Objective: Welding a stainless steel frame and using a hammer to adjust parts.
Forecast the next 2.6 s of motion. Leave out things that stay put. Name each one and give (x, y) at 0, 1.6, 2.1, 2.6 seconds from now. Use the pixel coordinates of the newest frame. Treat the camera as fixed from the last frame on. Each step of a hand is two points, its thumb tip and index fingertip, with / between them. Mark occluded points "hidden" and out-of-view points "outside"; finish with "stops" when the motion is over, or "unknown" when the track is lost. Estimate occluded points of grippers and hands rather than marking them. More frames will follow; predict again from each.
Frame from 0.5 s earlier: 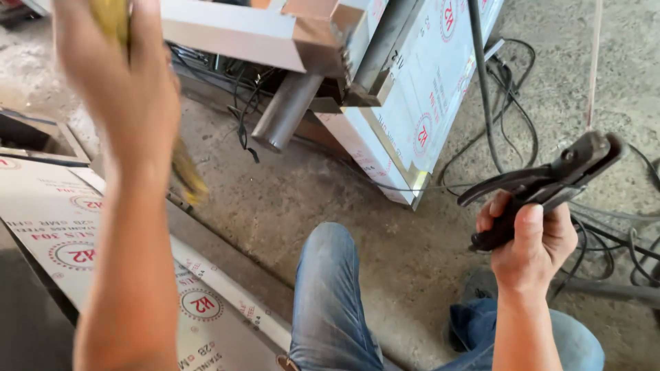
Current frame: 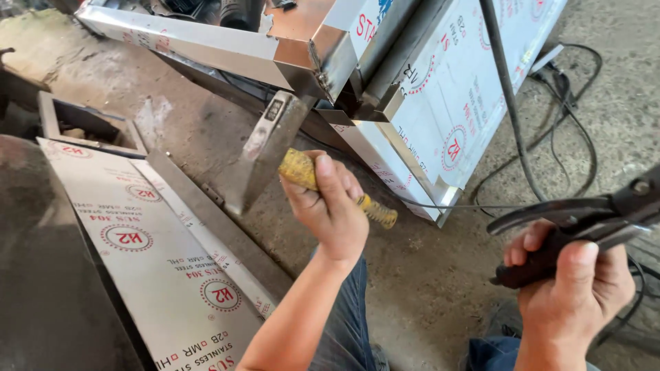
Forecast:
hammer with yellow and black handle: (304, 173) hidden (119, 19) (119, 19)
black welding electrode holder with rod: (583, 229) (504, 290) (442, 297) (459, 310)
right hand: (585, 252)/(552, 240) (494, 335)/(491, 261) (424, 334)/(434, 265) (468, 301)/(455, 282)

